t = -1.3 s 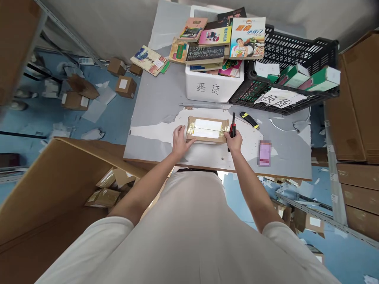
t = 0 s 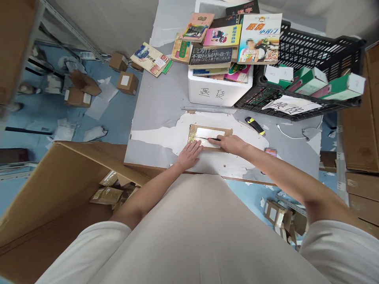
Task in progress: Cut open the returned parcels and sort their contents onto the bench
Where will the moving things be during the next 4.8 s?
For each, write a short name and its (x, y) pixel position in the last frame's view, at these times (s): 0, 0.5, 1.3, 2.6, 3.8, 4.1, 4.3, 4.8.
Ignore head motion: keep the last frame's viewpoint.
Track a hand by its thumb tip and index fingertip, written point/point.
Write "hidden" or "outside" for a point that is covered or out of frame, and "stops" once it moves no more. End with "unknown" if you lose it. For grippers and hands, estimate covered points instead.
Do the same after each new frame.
red and black utility knife: (216, 140) (258, 151) (243, 150) (229, 157) (235, 146) (232, 150) (232, 148) (228, 148)
left hand: (197, 159)/(202, 147) (201, 151)/(205, 144) (210, 151)/(204, 126) (196, 152)/(193, 144) (196, 149)/(192, 130) (202, 153)/(195, 130) stops
right hand: (223, 144)/(208, 141) (264, 161)/(251, 149) (243, 157)/(239, 144) (226, 156)/(226, 150) (231, 146)/(233, 139) (232, 153)/(233, 140) (229, 151)/(230, 138) (228, 152)/(227, 138)

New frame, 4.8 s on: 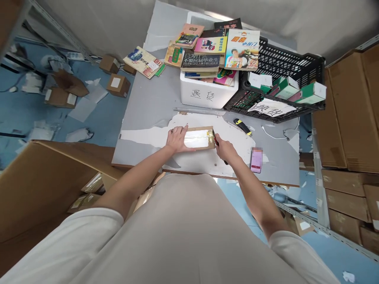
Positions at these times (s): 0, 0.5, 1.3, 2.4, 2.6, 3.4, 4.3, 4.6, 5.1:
red and black utility knife: (218, 144) (218, 152) (217, 162) (226, 162) stops
left hand: (194, 149)/(188, 126) (195, 150)/(189, 127) (195, 150)/(189, 127) (187, 155)/(195, 150) (187, 156)/(195, 150) (180, 151)/(181, 127) (190, 150)/(187, 141) (178, 150)/(178, 137) (179, 152)/(176, 134)
right hand: (219, 149)/(217, 136) (217, 155)/(218, 141) (220, 171)/(219, 157) (207, 137)/(204, 131) (208, 124)/(208, 123) (208, 160)/(204, 157) (215, 150)/(212, 148) (222, 152)/(220, 142) (218, 142)/(213, 135)

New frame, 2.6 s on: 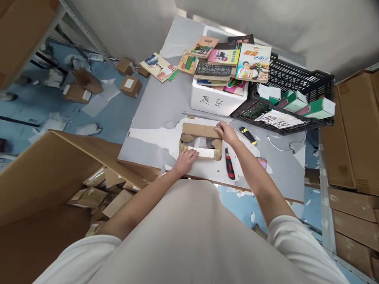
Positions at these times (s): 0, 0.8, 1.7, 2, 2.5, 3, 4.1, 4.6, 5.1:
pink illustrated book: hidden hidden hidden hidden hidden hidden (201, 133) (204, 135) (222, 124)
white foam wrapping sheet: (201, 143) (201, 143) (201, 143) (201, 143) (201, 143) (200, 144) (197, 156) (192, 152) (149, 124)
left hand: (192, 159)/(200, 155) (185, 153)/(188, 131) (196, 154)/(193, 144) (184, 152)/(185, 140) (185, 154)/(184, 137) (185, 158)/(184, 137) (156, 152)/(204, 134) (179, 143)/(188, 136) (132, 118)/(115, 108)
right hand: (215, 130)/(215, 129) (212, 165)/(208, 162) (220, 156)/(217, 154) (227, 158)/(226, 149) (224, 148)/(220, 141) (205, 152)/(205, 147) (233, 167)/(219, 158) (233, 133)/(229, 125) (250, 121)/(249, 119)

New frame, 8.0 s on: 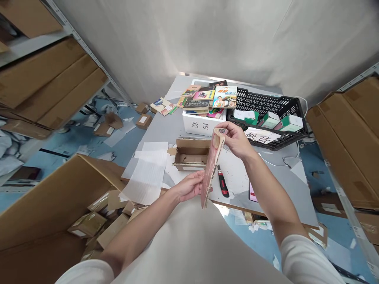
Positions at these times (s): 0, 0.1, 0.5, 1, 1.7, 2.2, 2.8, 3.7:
pink illustrated book: (213, 166) (212, 157) (207, 144) (203, 137) (223, 93) stops
left hand: (207, 176)/(211, 177) (199, 167)/(206, 168) (188, 159)/(192, 158) (185, 147)/(189, 148) (172, 128)/(176, 125) (177, 142)/(179, 143) (171, 155)/(176, 152) (186, 152)/(188, 154)
right hand: (216, 135)/(213, 128) (218, 132)/(217, 128) (222, 121)/(222, 121) (204, 141)/(204, 134) (223, 89)/(223, 93) (181, 141)/(180, 141) (186, 152)/(188, 155) (189, 155)/(191, 154)

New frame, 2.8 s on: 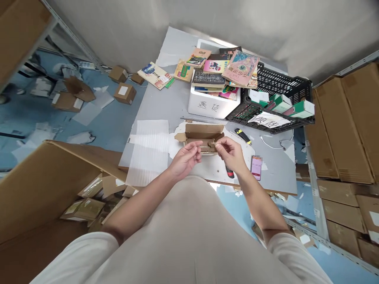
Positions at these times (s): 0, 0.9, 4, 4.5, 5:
small cardboard parcel with white labels: (204, 138) (204, 138) (224, 153) (281, 212) (278, 280)
white foam wrapping sheet: (149, 151) (149, 151) (191, 161) (257, 180) (268, 217)
left hand: (198, 148)/(202, 144) (214, 144)/(214, 145) (203, 163)/(199, 155) (260, 190)/(250, 184) (272, 234)/(264, 221)

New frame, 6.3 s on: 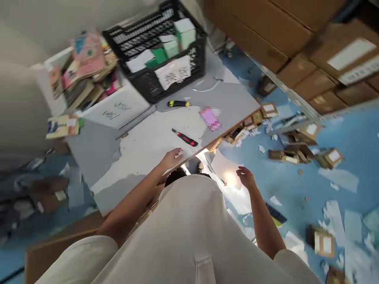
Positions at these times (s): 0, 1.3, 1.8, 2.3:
right hand: (236, 171)/(237, 168) (141, 229)/(144, 226) (148, 271)/(146, 260) outside/(138, 278)

